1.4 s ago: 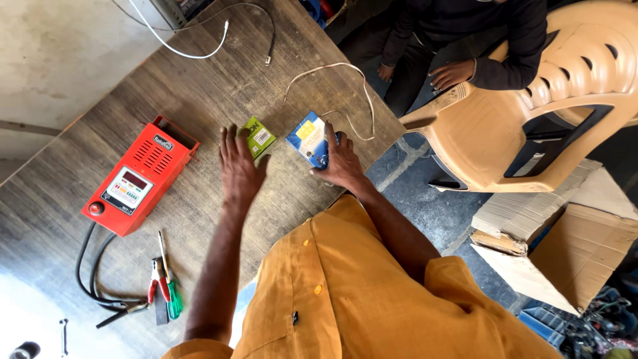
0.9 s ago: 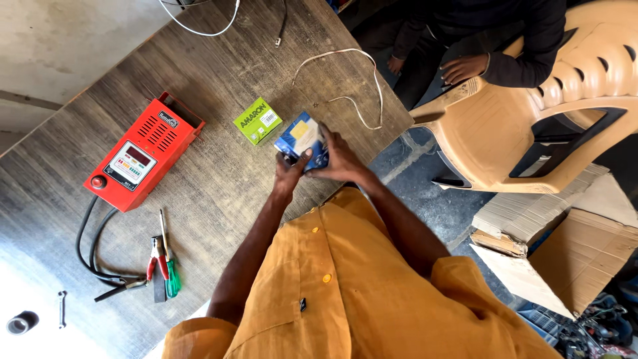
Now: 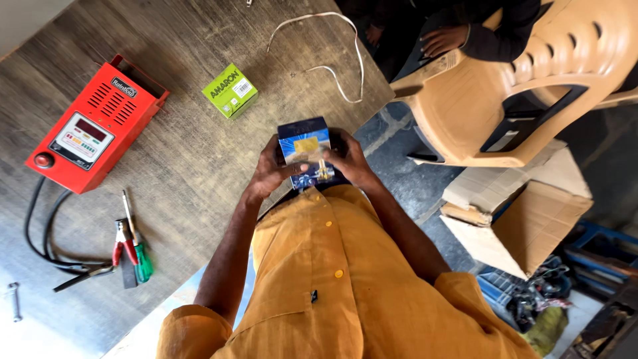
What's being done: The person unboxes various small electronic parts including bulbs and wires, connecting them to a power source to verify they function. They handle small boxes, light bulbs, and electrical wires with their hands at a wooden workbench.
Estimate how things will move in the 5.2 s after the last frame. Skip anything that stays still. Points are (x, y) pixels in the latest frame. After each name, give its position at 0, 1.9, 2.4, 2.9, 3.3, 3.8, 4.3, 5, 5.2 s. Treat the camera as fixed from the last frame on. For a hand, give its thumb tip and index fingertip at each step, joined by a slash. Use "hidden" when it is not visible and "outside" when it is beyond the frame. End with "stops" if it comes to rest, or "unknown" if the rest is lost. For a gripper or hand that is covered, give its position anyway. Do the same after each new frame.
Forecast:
green Amaron box: (229, 91) (179, 83) (182, 90) (179, 87) (188, 91) outside outside outside outside
left hand: (307, 168)/(295, 138) (190, 74)/(166, 74) (192, 76)/(167, 80) (201, 78)/(161, 75) (204, 111)/(167, 72) outside outside outside outside

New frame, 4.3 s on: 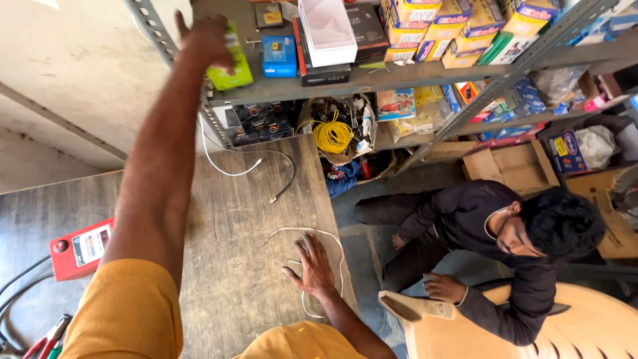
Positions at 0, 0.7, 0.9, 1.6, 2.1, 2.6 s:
green Amaron box: (228, 58) (211, 59) (216, 60) hidden hidden hidden
left hand: (230, 76)/(225, 21) (210, 75)/(204, 37) (219, 79)/(206, 14) (250, 285)/(223, 266) (257, 302)/(252, 280) (223, 301)/(216, 292)
right hand: (284, 269)/(297, 242) (280, 272)/(294, 244) (279, 272)/(293, 243) (279, 257)/(286, 240) (284, 284)/(286, 280) (277, 273)/(276, 267)

